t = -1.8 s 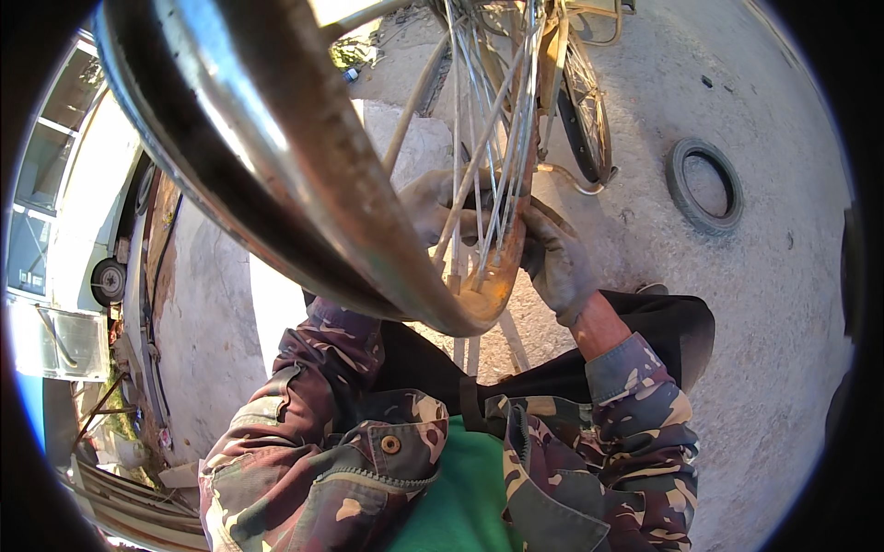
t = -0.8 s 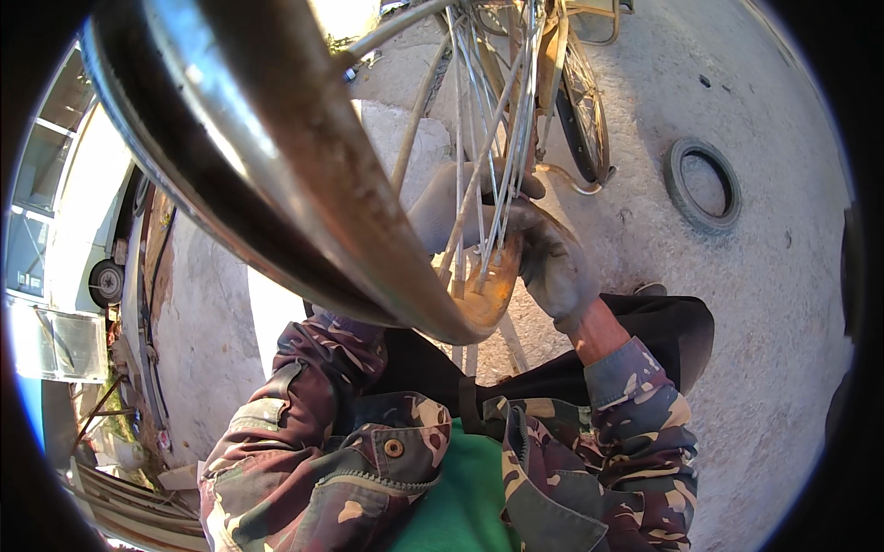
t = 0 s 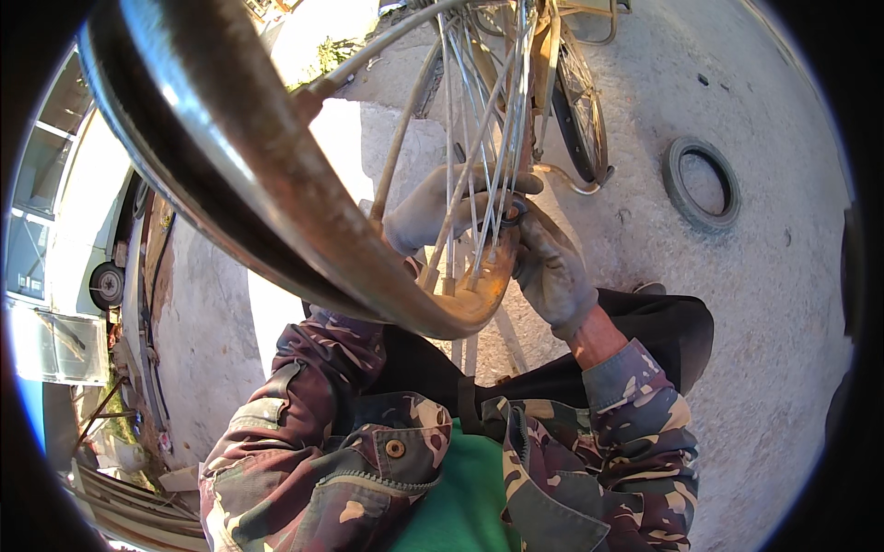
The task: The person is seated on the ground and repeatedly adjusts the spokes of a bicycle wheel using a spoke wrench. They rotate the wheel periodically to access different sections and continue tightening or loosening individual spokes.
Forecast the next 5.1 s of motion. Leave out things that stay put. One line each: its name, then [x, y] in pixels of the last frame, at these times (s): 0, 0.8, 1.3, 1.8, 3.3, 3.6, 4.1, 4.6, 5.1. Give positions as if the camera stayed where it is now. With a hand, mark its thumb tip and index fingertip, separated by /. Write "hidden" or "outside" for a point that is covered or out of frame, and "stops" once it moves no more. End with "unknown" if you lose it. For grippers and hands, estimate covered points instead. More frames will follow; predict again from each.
left hand: [509, 197]/[530, 184] [512, 216]/[512, 201] [508, 195]/[528, 188] [501, 218]/[529, 189] [492, 237]/[510, 203] [497, 232]/[516, 207] [505, 231]/[505, 209] [512, 226]/[515, 207] [464, 183]/[471, 170]

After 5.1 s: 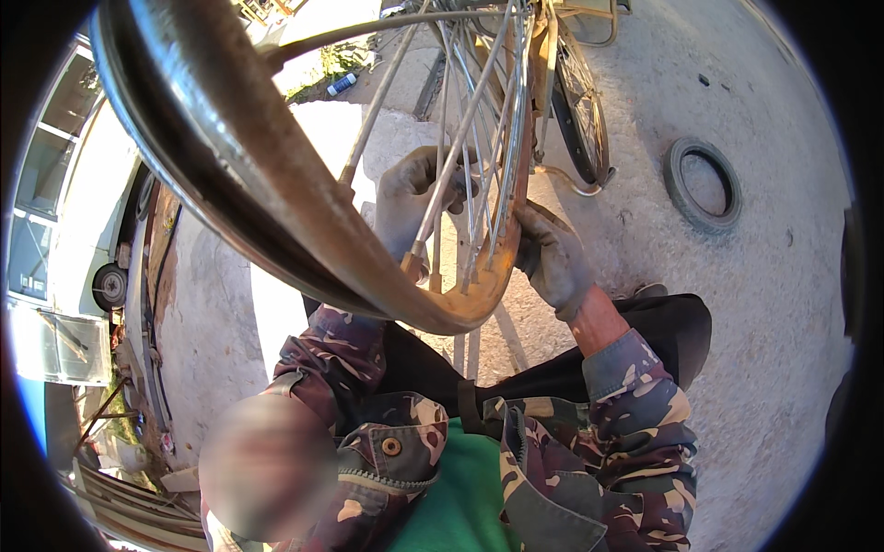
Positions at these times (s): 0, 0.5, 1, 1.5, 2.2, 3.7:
left hand: [461, 178]/[469, 166] [495, 211]/[500, 195] [503, 207]/[511, 188] [494, 206]/[506, 188] [516, 219]/[517, 202] [506, 228]/[508, 196]

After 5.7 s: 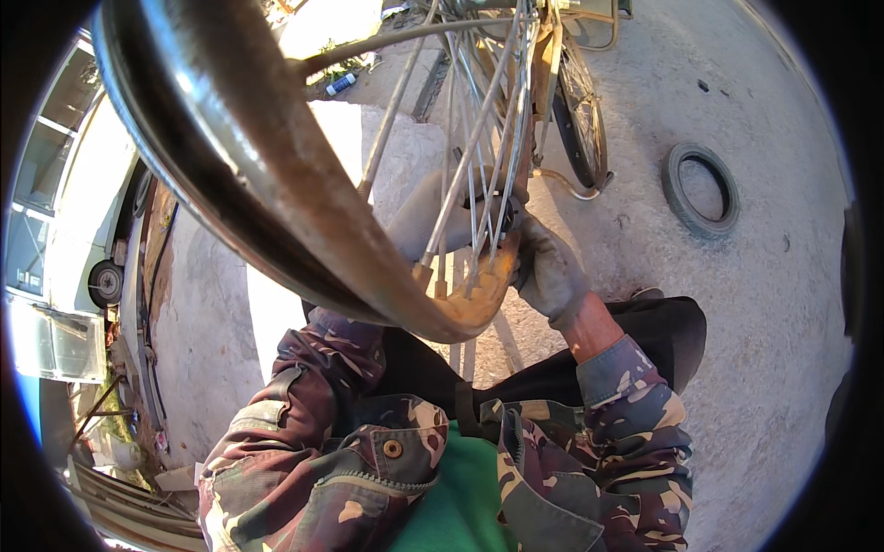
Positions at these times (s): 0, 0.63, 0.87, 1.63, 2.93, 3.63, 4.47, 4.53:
left hand: [504, 203]/[520, 196] [498, 201]/[501, 185] [501, 206]/[506, 190] [494, 201]/[491, 185] [477, 208]/[494, 200] [490, 210]/[512, 198] [514, 217]/[503, 203] [511, 217]/[501, 203]

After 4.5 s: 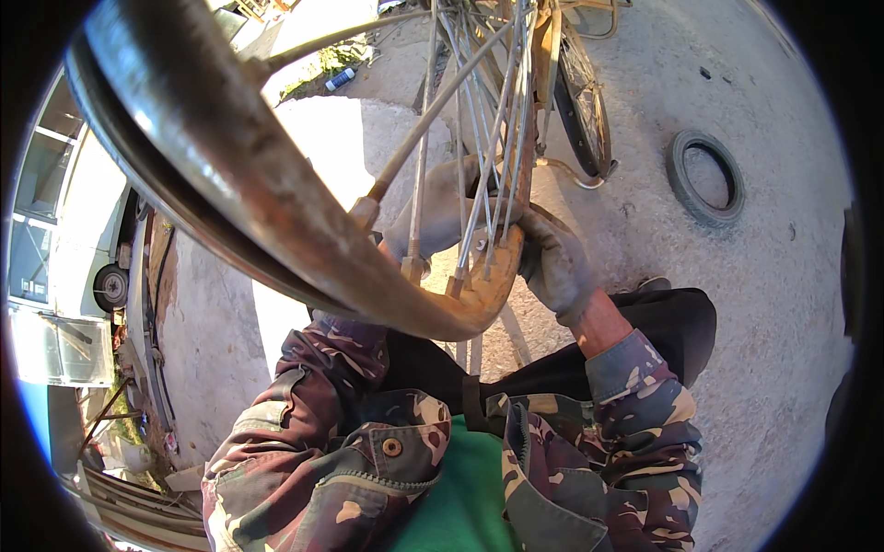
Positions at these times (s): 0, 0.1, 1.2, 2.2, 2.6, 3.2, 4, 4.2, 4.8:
left hand: [518, 210]/[506, 195] [515, 210]/[504, 195] [508, 215]/[523, 195] [525, 214]/[524, 181] [497, 222]/[511, 190] [503, 230]/[527, 201] [533, 217]/[527, 197] [542, 224]/[542, 200] [486, 174]/[494, 157]
right hand: [530, 212]/[500, 207] [529, 208]/[502, 207] [530, 203]/[509, 199] [545, 202]/[518, 180] [534, 202]/[519, 177] [532, 202]/[511, 171] [538, 202]/[524, 174] [539, 202]/[522, 178] [530, 203]/[519, 180]

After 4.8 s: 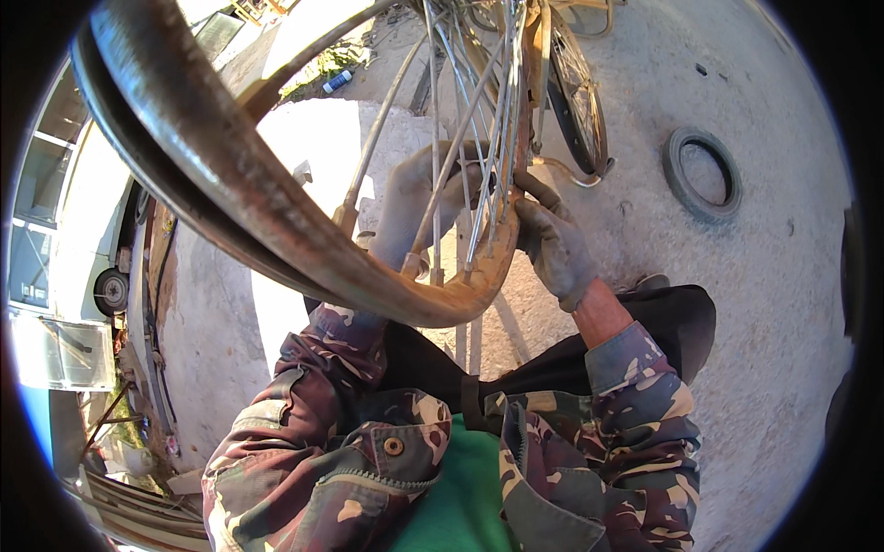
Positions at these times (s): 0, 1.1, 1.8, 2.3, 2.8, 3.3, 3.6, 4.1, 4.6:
small metal spoke wrench: hidden [501, 217] hidden hidden [492, 210] [502, 197] [506, 197] [510, 197] hidden
left hand: [478, 170]/[486, 154] [485, 223]/[496, 187] [489, 229]/[502, 208] [512, 208]/[514, 186] [481, 225]/[515, 182] [504, 223]/[506, 191] [505, 191]/[505, 182] [502, 192]/[517, 178] [498, 211]/[515, 182]

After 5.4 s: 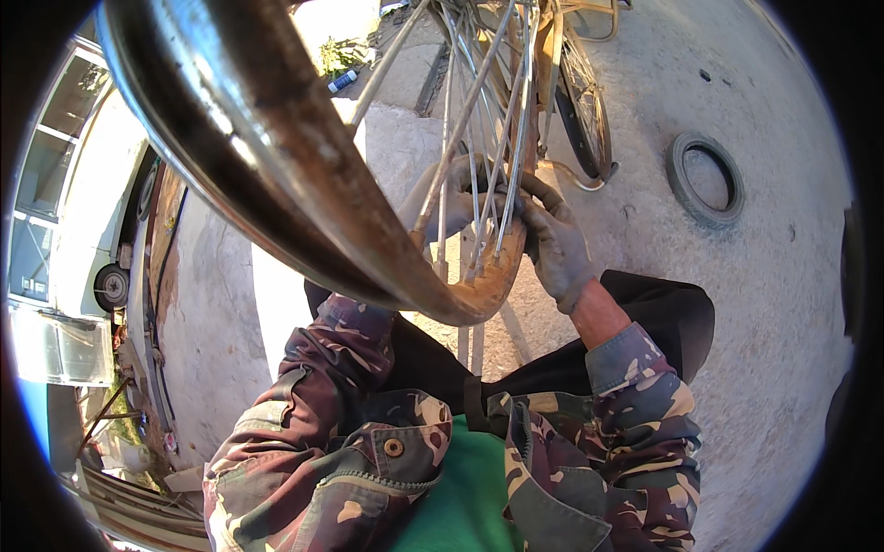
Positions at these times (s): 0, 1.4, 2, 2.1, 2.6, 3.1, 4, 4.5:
rusty spoked bicycle wheel: [370, 146] [365, 146] [366, 152] [366, 151] [377, 150] [367, 134] [394, 100] [400, 93]
left hand: [513, 202]/[506, 187] [494, 204]/[503, 185] [497, 223]/[516, 178] [506, 227]/[523, 180] [521, 220]/[507, 186] [493, 203]/[494, 195] [502, 217]/[499, 213] [498, 221]/[500, 204]
right hand: [524, 195]/[516, 178] [522, 196]/[514, 178] [523, 195]/[513, 178] [522, 196]/[510, 178] [541, 185]/[513, 172] [523, 189]/[506, 177] stops

